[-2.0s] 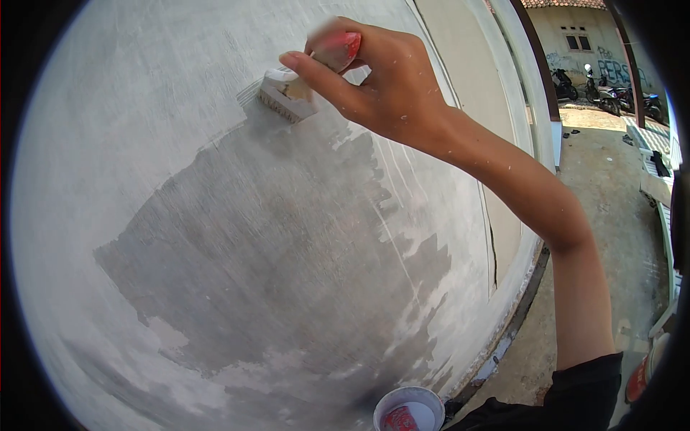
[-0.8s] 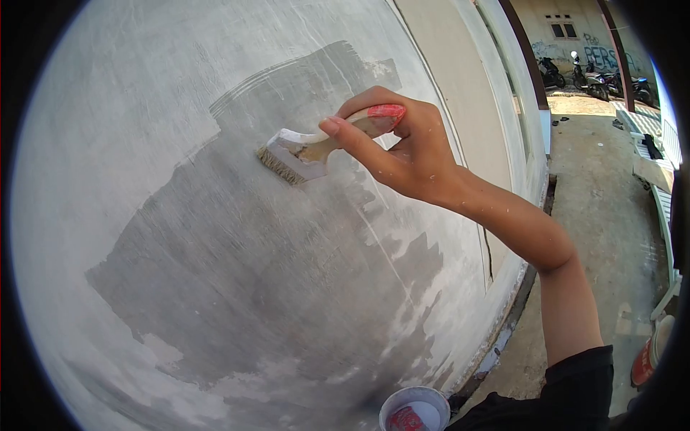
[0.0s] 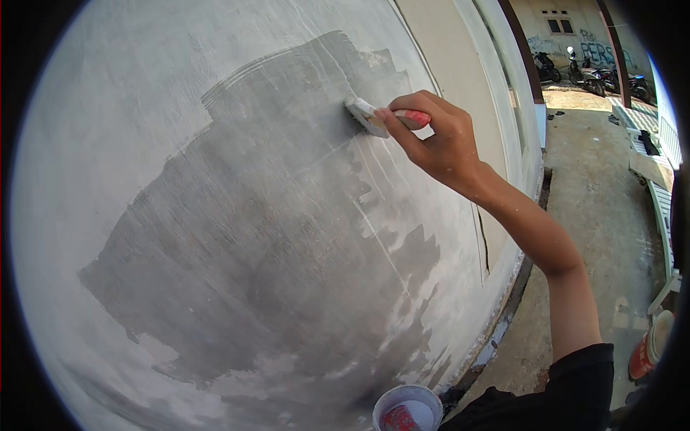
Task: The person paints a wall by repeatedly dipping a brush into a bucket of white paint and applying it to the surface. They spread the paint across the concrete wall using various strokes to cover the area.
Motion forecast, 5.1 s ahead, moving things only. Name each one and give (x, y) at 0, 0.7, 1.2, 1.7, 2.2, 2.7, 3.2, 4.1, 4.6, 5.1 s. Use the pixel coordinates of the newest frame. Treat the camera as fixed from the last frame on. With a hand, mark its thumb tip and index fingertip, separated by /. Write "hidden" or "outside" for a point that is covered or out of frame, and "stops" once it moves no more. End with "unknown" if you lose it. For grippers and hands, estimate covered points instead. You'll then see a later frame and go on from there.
wooden paintbrush with red handle tip: (378, 120) (459, 104) (388, 187) (459, 128) (405, 204) (460, 159) (421, 219) (414, 271) (481, 180) (424, 249)
left hand: (392, 421)/(386, 425) (392, 427)/outside (392, 423)/(386, 427) outside outside outside outside outside outside outside
right hand: (385, 115)/(397, 114) (474, 91)/(478, 96) (409, 189)/(416, 180) (469, 122)/(473, 123) (431, 203)/(437, 195) (467, 156)/(472, 154) (448, 212)/(449, 210) (435, 278)/(440, 268) (488, 180)/(490, 179) (451, 247)/(450, 241)

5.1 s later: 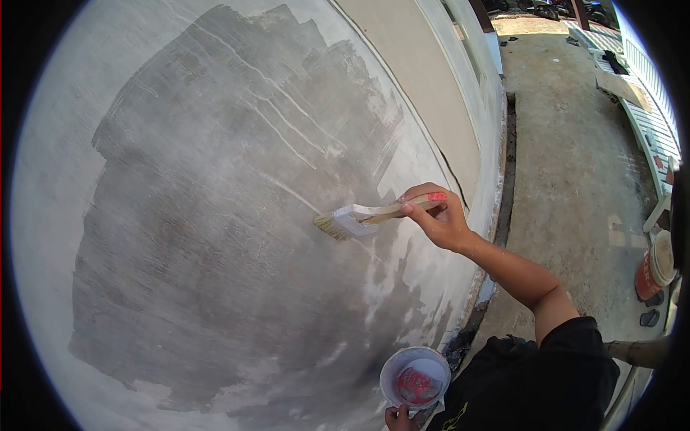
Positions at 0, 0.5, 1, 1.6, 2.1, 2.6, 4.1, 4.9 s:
wooden paintbrush with red handle tip: (373, 214) (423, 109) (370, 197) (389, 151) (414, 175) (410, 192) (442, 133) (431, 158)
right hand: (405, 205)/(403, 198) (433, 105)/(437, 106) (399, 192)/(396, 183) (402, 160)/(408, 148) (436, 161)/(435, 159) (424, 200)/(427, 190) (457, 128)/(456, 127) (453, 148)/(451, 147)

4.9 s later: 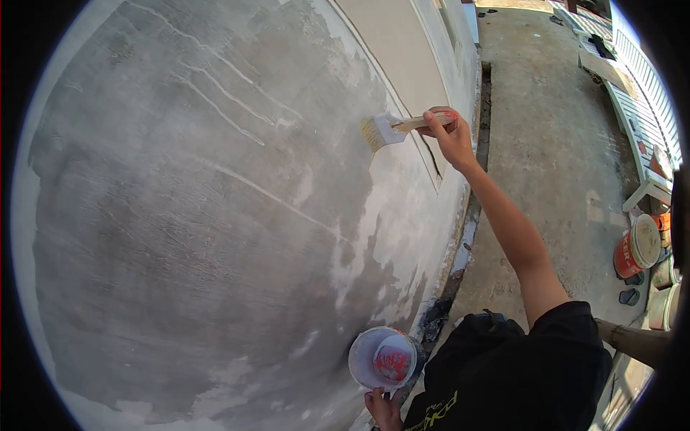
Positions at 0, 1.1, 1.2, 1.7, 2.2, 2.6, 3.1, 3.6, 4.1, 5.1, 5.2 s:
wooden paintbrush with red handle tip: (402, 126) (402, 52) (394, 51) (347, 143) (381, 43) (353, 173) (407, 119) (405, 181) (409, 150) (419, 295) (411, 325)
left hand: (382, 388)/(376, 390) (377, 384)/(375, 386) (377, 384)/(375, 386) (375, 381)/(374, 383) (385, 390)/(383, 393) (377, 387)/(375, 388) (384, 393)/(380, 397) (386, 385)/(381, 388) (386, 386)/(381, 390) (393, 383)/(388, 388) (395, 383)/(389, 389)
right hand: (427, 114)/(425, 114) (416, 41)/(417, 43) (405, 48)/(408, 47) (377, 130)/(375, 123) (394, 37)/(399, 35) (387, 163)/(384, 157) (423, 122)/(423, 117) (426, 177)/(421, 175) (422, 160)/(422, 153) (432, 274)/(427, 272) (420, 308)/(418, 306)

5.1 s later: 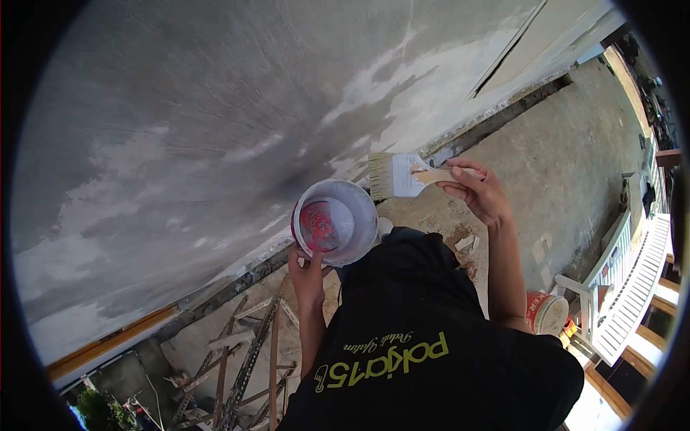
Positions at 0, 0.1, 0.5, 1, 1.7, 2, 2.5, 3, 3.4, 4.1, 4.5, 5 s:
wooden paintbrush with red handle tip: (425, 176) (394, 201) (343, 235) (331, 241) (365, 237) (362, 229) (357, 225) (360, 224) (362, 222) (360, 219) (371, 215) (472, 115)
small white and red paint bucket: (334, 222) (333, 224) (323, 235) (325, 242) (335, 232) (337, 223) stops
left hand: (319, 252)/(310, 255) (320, 253)/(310, 256) (320, 265)/(308, 268) (310, 274)/(303, 278) (313, 262)/(306, 265) (315, 253)/(310, 256) (314, 247)/(308, 250) stops
right hand: (457, 167)/(449, 161) (421, 191)/(414, 185) (354, 238)/(346, 234) (350, 253)/(347, 245) (377, 248)/(374, 236) (377, 239)/(370, 225) (375, 233)/(365, 220) (375, 232)/(366, 220) (377, 231)/(367, 218) (379, 231)/(373, 219) (387, 226)/(383, 215) (484, 131)/(486, 128)

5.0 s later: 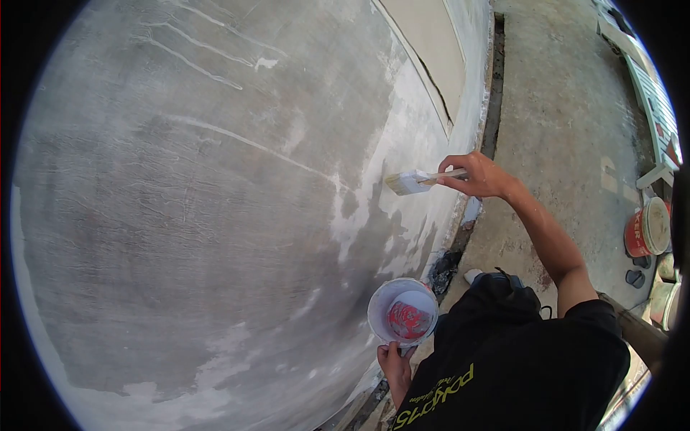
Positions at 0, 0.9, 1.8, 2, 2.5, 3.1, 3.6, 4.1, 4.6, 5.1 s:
wooden paintbrush with red handle tip: (425, 180) (431, 77) (436, 72) (413, 118) (388, 223) (408, 182) (428, 130) (423, 162) (432, 126) (424, 144)
small white and red paint bucket: (403, 312) (400, 316) (399, 321) (398, 321) (398, 318) (395, 326) (398, 320) stops
right hand: (442, 184)/(445, 176) (443, 89)/(448, 85) (446, 84)/(453, 82) (428, 132)/(434, 129) (405, 226)/(407, 218) (424, 196)/(427, 189) (444, 136)/(447, 132) (438, 174)/(440, 170) (446, 128)/(448, 123) (439, 157)/(441, 155)

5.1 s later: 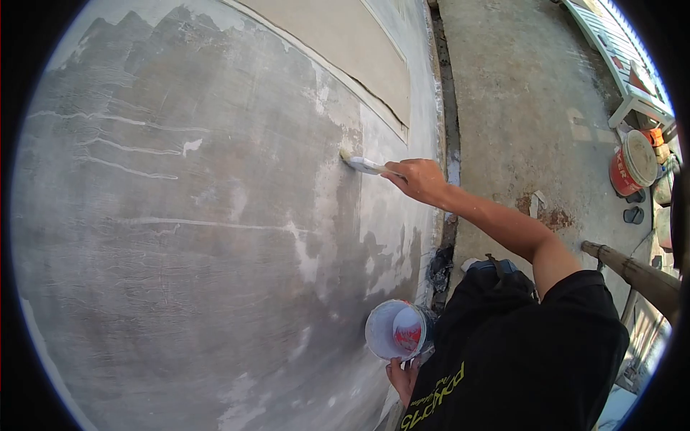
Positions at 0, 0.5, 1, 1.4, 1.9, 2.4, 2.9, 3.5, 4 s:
wooden paintbrush with red handle tip: (370, 166) (353, 105) (342, 201) (341, 73) (366, 225) (406, 309) (411, 306) (390, 245) (355, 67)
small white and red paint bucket: (396, 331) (397, 329) (400, 328) (399, 331) (403, 327) (400, 316) (399, 317) (400, 317) (398, 328)
right hand: (387, 175)/(390, 171) (372, 104)/(374, 100) (366, 200)/(366, 188) (357, 76)/(360, 70) (385, 223)/(384, 215) (420, 299)/(419, 294) (420, 304)/(416, 300) (404, 241)/(403, 234) (367, 78)/(371, 73)

